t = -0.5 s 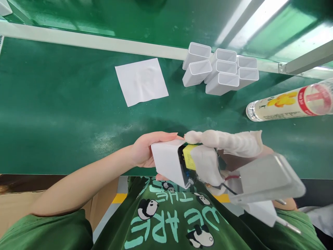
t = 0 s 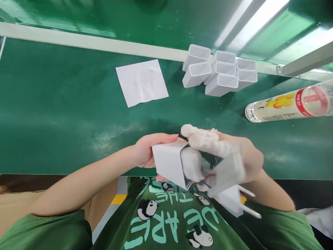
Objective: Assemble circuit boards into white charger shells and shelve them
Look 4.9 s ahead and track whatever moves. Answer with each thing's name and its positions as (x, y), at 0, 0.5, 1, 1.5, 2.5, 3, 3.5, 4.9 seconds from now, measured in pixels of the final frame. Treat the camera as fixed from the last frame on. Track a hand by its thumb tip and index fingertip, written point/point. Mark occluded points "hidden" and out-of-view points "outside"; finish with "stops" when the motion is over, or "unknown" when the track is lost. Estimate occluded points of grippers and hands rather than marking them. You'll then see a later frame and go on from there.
white charger shell: (171, 163) (177, 154) (195, 138) (196, 140) (190, 141) (187, 141) (192, 142) (201, 130)
circuit board with plug cap: hidden (182, 169) (193, 137) (191, 138) (181, 137) (178, 139) (182, 143) hidden
left hand: (178, 138)/(187, 169) (168, 112)/(180, 132) (185, 140)/(194, 132) (178, 144)/(196, 143) (183, 143)/(181, 123) (181, 146)/(183, 132) (189, 161)/(188, 136) (172, 150)/(162, 120)

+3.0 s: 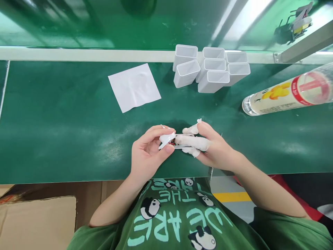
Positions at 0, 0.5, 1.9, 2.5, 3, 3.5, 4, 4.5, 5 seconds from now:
white charger shell: (181, 142) (186, 142) (193, 130) (183, 150) (186, 148) (163, 158) (148, 136) (136, 119) (129, 108)
circuit board with plug cap: (301, 22) (301, 22) (301, 22) (301, 22) (301, 22) (301, 22) (301, 22) (301, 22) (75, 1)
left hand: (171, 148)/(173, 134) (179, 163)/(177, 138) (162, 152)/(148, 125) (176, 169)/(166, 138) (176, 170)/(170, 141) (180, 183)/(158, 141) (148, 135)/(153, 103) unknown
right hand: (188, 146)/(176, 142) (188, 148)/(178, 138) (196, 143)/(191, 135) (192, 150)/(179, 132) (194, 149)/(179, 129) (177, 155)/(168, 143) (224, 157)/(198, 150) unknown

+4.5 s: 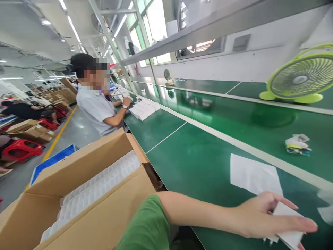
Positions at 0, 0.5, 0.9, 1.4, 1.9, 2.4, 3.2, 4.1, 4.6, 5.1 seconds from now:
white charger shell: (296, 216) (271, 193) (264, 182) (275, 199) (277, 199) (316, 245) outside outside outside outside
circuit board with plug cap: (298, 145) (267, 133) (280, 132) outside stops

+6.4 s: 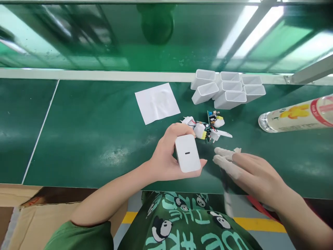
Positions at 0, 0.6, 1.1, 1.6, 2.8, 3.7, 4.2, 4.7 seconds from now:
white charger shell: (187, 153) (189, 169) (216, 37) (209, 48) stops
circuit board with plug cap: (216, 124) (216, 124) (216, 124) (216, 124) (231, 124) (225, 123) (229, 124) (271, 141)
white charger shell: (205, 92) (205, 92) (205, 92) (205, 92) (200, 160) (200, 163) (200, 163) (194, 153)
left hand: (204, 161)/(194, 137) (211, 187)/(203, 150) (174, 124)/(168, 109) (178, 128)/(181, 119) (207, 178)/(206, 150) (197, 182)/(206, 152) (200, 181)/(206, 152) (201, 167)/(190, 150)
right hand: (231, 163)/(217, 159) (195, 172)/(190, 139) (226, 45)/(223, 16) (236, 96)/(217, 88) (242, 131)/(240, 128) (232, 133)/(225, 122) (232, 139)/(230, 128) (287, 143)/(249, 117)

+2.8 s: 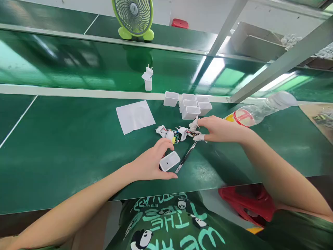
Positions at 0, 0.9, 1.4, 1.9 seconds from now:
white charger shell: (170, 161) (171, 165) (171, 165) (163, 154)
left hand: (176, 177)/(174, 153) (168, 182)/(174, 154) (171, 181)/(175, 154) (167, 164)/(159, 151)
right hand: (200, 136)/(199, 134) (193, 138)/(190, 131) (194, 142)/(193, 135) (206, 135)/(194, 123)

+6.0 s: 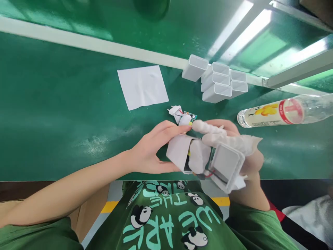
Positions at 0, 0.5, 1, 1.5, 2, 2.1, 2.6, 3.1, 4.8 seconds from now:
circuit board with plug cap: hidden hidden (253, 162) (250, 160) (249, 164) (248, 162) (235, 152) (237, 153) hidden
white charger shell: (180, 152) (217, 157) (247, 160) (247, 160) (237, 162) (237, 161) (227, 158) (236, 162) hidden
left hand: (184, 157)/(195, 128) (221, 210)/(247, 155) (231, 160)/(270, 166) (230, 163)/(252, 163) (243, 162)/(271, 159) (243, 163)/(271, 166) (235, 159)/(259, 168) (238, 166)/(247, 170) (206, 168)/(207, 171)

